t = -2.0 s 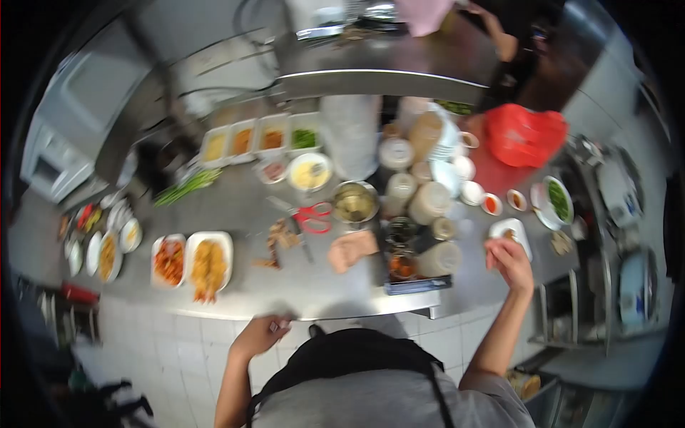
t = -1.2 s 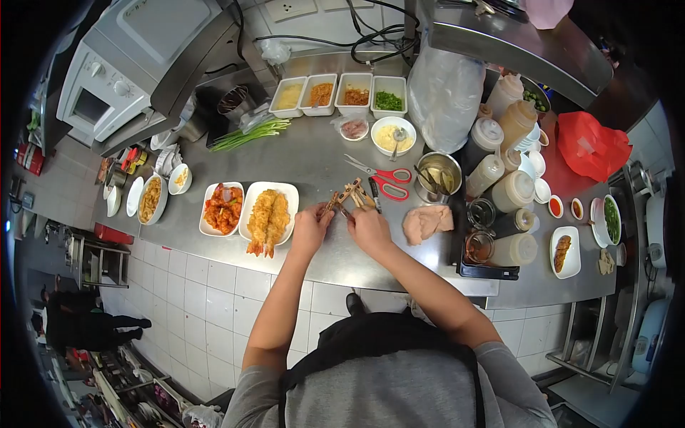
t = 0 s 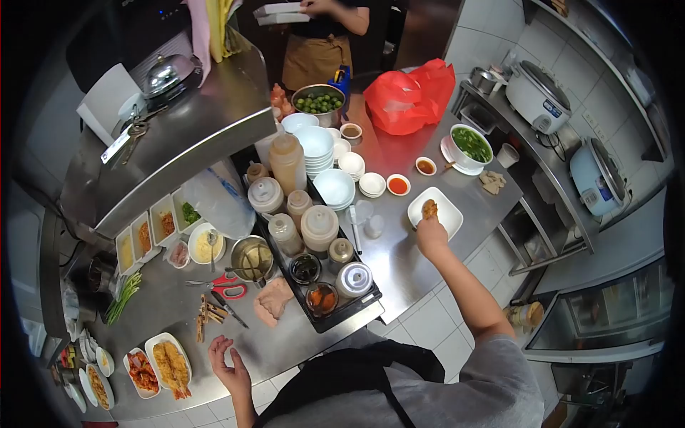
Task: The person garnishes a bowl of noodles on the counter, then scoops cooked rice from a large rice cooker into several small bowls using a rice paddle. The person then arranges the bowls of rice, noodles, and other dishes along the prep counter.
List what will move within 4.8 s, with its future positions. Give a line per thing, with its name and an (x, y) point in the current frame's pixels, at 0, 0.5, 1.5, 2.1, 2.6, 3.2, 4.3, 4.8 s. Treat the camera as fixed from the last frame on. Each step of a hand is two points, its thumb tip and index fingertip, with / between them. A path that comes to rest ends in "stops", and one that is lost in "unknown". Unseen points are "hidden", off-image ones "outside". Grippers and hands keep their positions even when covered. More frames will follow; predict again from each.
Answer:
white bowl of stir-fried noodles: (98, 386) (98, 386) (98, 386) (98, 386) (98, 386) (98, 386) (100, 389) (115, 398)
white square plate with brown fried food: (438, 214) (438, 214) (438, 214) (459, 198) stops
white plate of shrimp tempura: (169, 364) (169, 364) (169, 364) (169, 364) (169, 364) (168, 363) (152, 325) (152, 325)
white plate of sweet and sour meat: (142, 372) (142, 372) (142, 372) (142, 372) (142, 372) (142, 372) (141, 368) (125, 335)
dark wooden clothespin: hidden hidden (419, 231) (444, 204) hidden hidden hidden hidden
left hand: (233, 351)/(230, 343) (233, 367)/(232, 359) (253, 359)/(253, 354) (262, 354)/(264, 347) (245, 404)/(244, 397) outside (103, 389)/(114, 394) (125, 413)/(127, 404)
right hand: (420, 235)/(424, 228) (373, 202)/(372, 175) (439, 192)/(455, 180) (478, 204)/(478, 201) (463, 197)/(468, 185) (185, 369)/(184, 362) (151, 395)/(144, 377) (158, 383)/(152, 368)

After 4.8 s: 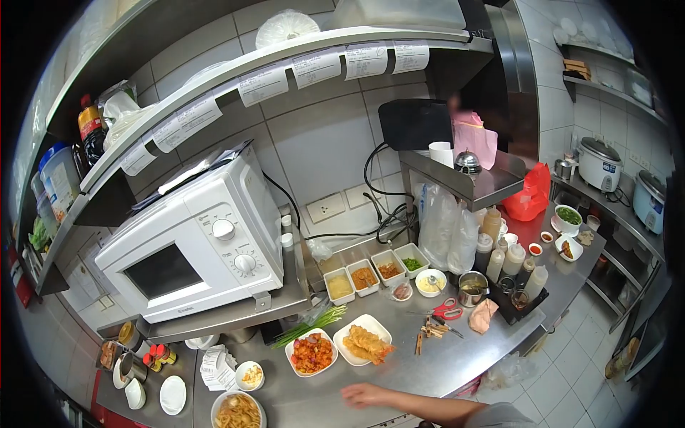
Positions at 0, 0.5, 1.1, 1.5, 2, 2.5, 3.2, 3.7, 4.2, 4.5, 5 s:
white bowl of stir-fried noodles: (238, 414) (259, 412) (290, 406) (291, 410) (290, 411) (291, 413) (289, 414) (292, 415) (293, 414) (293, 415) (297, 405)
peach cleaning cloth: (483, 315) (484, 316) (485, 318) (426, 363) (384, 385) (354, 401) (314, 390) (258, 406) (268, 385) (301, 384) (401, 375)

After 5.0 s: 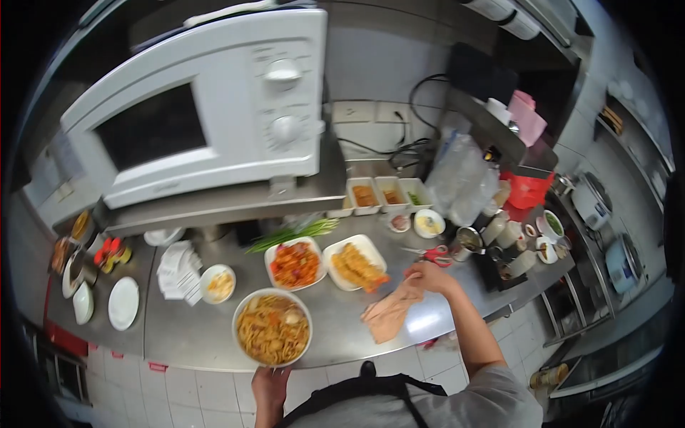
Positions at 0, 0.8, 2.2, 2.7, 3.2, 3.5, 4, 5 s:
left hand: (269, 364)/(272, 353) (286, 386)/(285, 376) (297, 406)/(292, 400) (302, 417)/(298, 412) (258, 404)/(256, 397) (247, 404)/(246, 397) (256, 376)/(252, 371) (254, 393)/(249, 386)
right hand: (411, 276)/(410, 270) (416, 196)/(416, 194) (390, 200)/(389, 200) (391, 190)/(392, 191) (276, 311)/(274, 309) (259, 316)/(256, 310) (283, 355)/(263, 336) (369, 373)/(365, 359)

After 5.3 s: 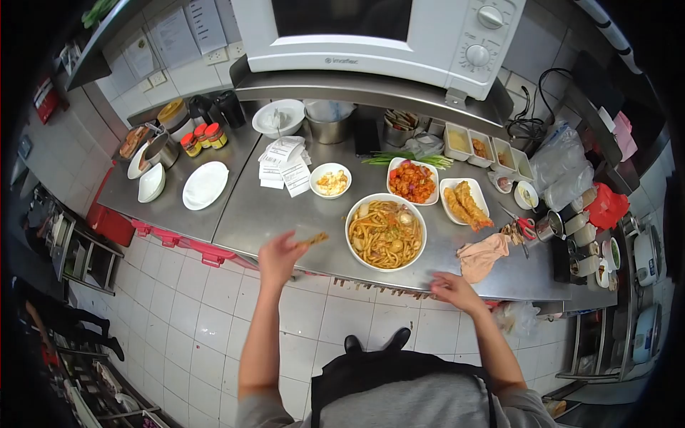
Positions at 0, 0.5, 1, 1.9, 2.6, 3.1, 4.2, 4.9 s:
white bowl of stir-fried noodles: (385, 232) (385, 233) (383, 239) (383, 242) (381, 241) (404, 268) hidden hidden
light wooden clothespin: (315, 240) (350, 209) (347, 214) (356, 208) (358, 208) (392, 226) hidden hidden
left hand: (305, 250)/(294, 235) (344, 210)/(337, 195) (349, 249)/(341, 247) (356, 201)/(349, 204) (356, 260)/(355, 249) (374, 278)/(376, 272) unknown
right hand: (435, 289)/(433, 276) (421, 224)/(413, 229) (409, 208)/(407, 202) (415, 219)/(413, 214) (423, 251)/(419, 234) (448, 294)/(449, 262) unknown

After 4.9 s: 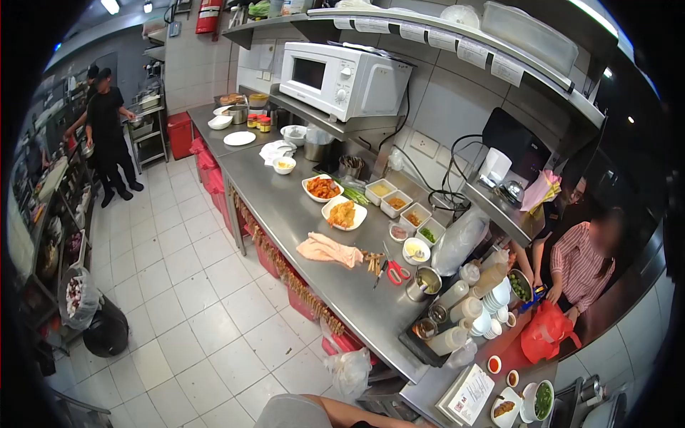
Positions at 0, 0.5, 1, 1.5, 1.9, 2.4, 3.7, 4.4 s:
white bowl of stir-fried noodles: hidden hidden outside outside outside outside (462, 417) (464, 388)
light wooden clothespin: hidden hidden outside outside outside outside (473, 386) (476, 359)
left hand: outside outside outside outside outside outside (454, 427)/(453, 422) outside/(420, 422)
right hand: (443, 427)/(447, 419) outside outside outside outside outside outside/(485, 420) (523, 418)/(522, 415)

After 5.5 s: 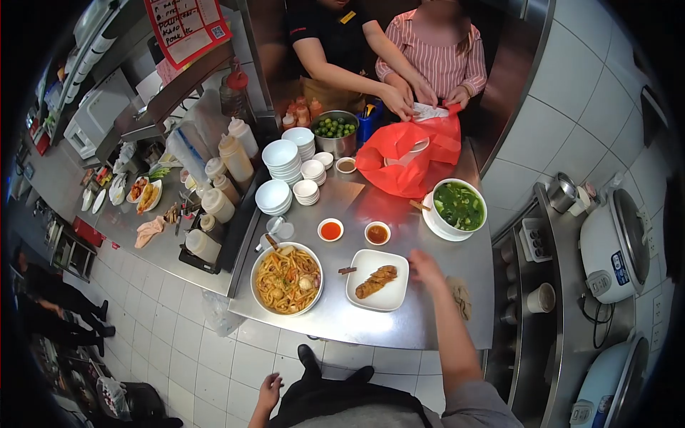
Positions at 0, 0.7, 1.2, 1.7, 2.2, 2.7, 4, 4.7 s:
empty pale blue bowl: (298, 137) (298, 137) (298, 137) (298, 137) (298, 137) (298, 137) (223, 322) (187, 324)
left hand: (278, 379)/(277, 374) (266, 415)/(264, 414) (290, 407)/(294, 401) (213, 417)/(213, 420) (182, 379)/(181, 375) (187, 335)/(184, 328) (157, 265)/(178, 282) (129, 285)/(150, 290)
right hand: (412, 255)/(411, 254) (444, 264)/(451, 257) (454, 308)/(462, 308) (227, 302)/(227, 294) (157, 326)/(162, 325) (268, 179)/(278, 155) (149, 306)/(136, 278) (266, 200)/(269, 195)

